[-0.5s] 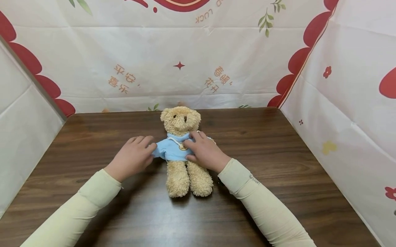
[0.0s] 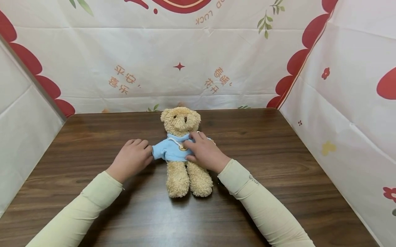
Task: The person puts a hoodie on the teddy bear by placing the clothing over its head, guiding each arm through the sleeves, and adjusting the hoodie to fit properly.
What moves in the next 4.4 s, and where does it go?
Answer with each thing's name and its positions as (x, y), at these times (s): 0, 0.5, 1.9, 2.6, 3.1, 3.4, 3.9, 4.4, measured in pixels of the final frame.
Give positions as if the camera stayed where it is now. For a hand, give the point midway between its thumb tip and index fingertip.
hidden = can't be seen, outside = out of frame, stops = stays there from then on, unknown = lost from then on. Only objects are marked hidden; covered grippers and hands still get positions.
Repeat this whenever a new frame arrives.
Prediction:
left hand: (155, 155) (163, 156) (156, 140) (155, 145) (155, 136) (168, 148) (173, 166) (185, 136)
right hand: (190, 153) (190, 152) (193, 154) (192, 154) (192, 153) (193, 153) (192, 149) (196, 143)

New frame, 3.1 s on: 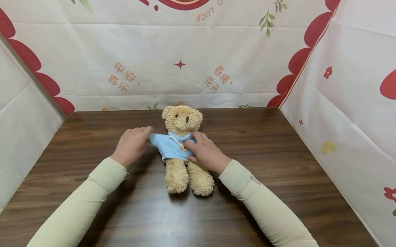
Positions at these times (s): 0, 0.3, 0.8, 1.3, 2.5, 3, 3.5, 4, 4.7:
left hand: (155, 135) (168, 147) (173, 166) (185, 135) (181, 149) (159, 147) (155, 144) (145, 147) (154, 147)
right hand: (192, 152) (192, 152) (192, 148) (196, 142) (202, 136) (217, 145) (217, 141) (226, 138) (223, 142)

